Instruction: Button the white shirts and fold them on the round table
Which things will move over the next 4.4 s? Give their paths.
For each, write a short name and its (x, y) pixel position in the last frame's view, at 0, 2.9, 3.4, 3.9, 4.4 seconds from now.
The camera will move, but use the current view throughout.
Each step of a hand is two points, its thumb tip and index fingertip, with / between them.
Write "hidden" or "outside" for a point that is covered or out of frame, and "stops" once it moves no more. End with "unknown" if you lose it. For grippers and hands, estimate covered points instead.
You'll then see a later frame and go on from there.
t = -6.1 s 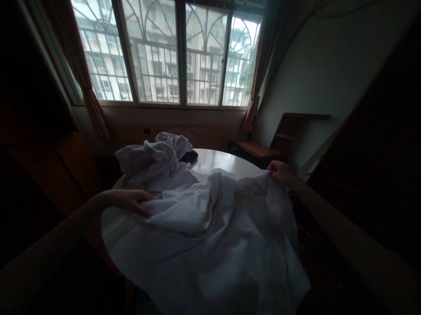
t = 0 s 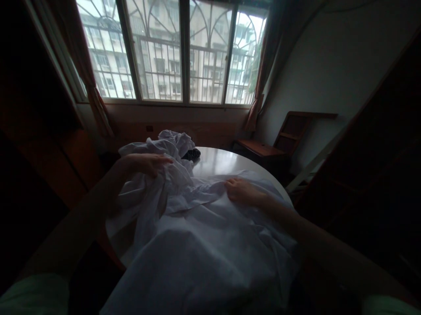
white button-up shirt: (207, 238) (204, 234) (212, 233) (208, 235) (220, 228)
right hand: (228, 194)/(225, 189) (179, 201)/(178, 197) (213, 221)/(215, 213) (167, 214)/(173, 202) (187, 199)/(194, 202)

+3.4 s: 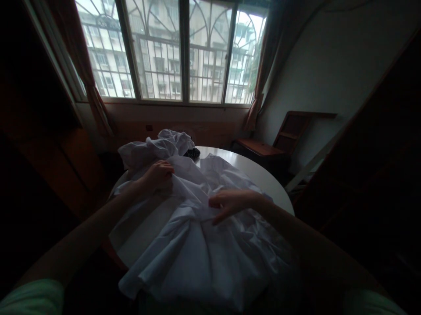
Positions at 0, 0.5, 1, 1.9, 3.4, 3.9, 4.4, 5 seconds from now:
white button-up shirt: (210, 232) (206, 234) (218, 226) (209, 233) (199, 232) (203, 228) (208, 216) (204, 230)
left hand: (169, 173)/(172, 175) (177, 168)/(179, 170) (170, 173)/(172, 175) (179, 211)/(185, 207) (129, 223)/(122, 219) (183, 163)/(184, 155) (154, 147)/(152, 145) (219, 187)/(220, 175)
right hand: (211, 219)/(213, 212) (166, 213)/(172, 201) (186, 198)/(193, 201) (200, 225)/(193, 220) (254, 181)/(254, 180) (245, 192)/(243, 193) (270, 153)/(270, 153) (245, 181)/(244, 175)

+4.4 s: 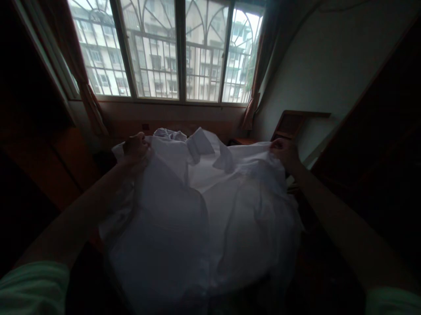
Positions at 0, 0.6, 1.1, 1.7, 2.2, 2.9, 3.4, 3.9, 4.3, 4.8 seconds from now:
white button-up shirt: (204, 214) (201, 229) (202, 231) (202, 229) (196, 225) (197, 228) (199, 239) (203, 235) stops
left hand: (149, 145)/(146, 143) (215, 186)/(217, 174) (209, 163)/(210, 163) (204, 152)/(210, 152) (180, 162)/(179, 159) (186, 165)/(190, 158) (181, 181)/(187, 177) (195, 154)/(196, 154) (200, 171)/(198, 173) (206, 184)/(205, 182)
right hand: (266, 151)/(266, 150) (242, 178)/(240, 173) (275, 224)/(268, 212) (282, 244)/(265, 229) unknown

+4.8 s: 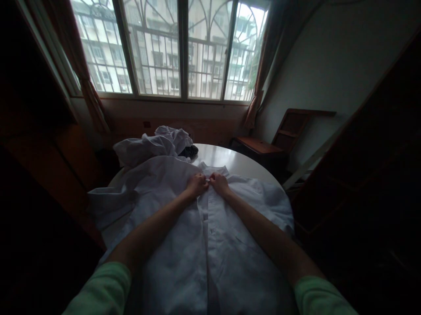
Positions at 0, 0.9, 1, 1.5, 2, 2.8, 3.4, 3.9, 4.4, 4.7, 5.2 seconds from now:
left hand: (207, 183)/(206, 182) (209, 181)/(206, 178) (208, 181)/(206, 178) (201, 177)/(203, 174) (206, 179)/(208, 178) stops

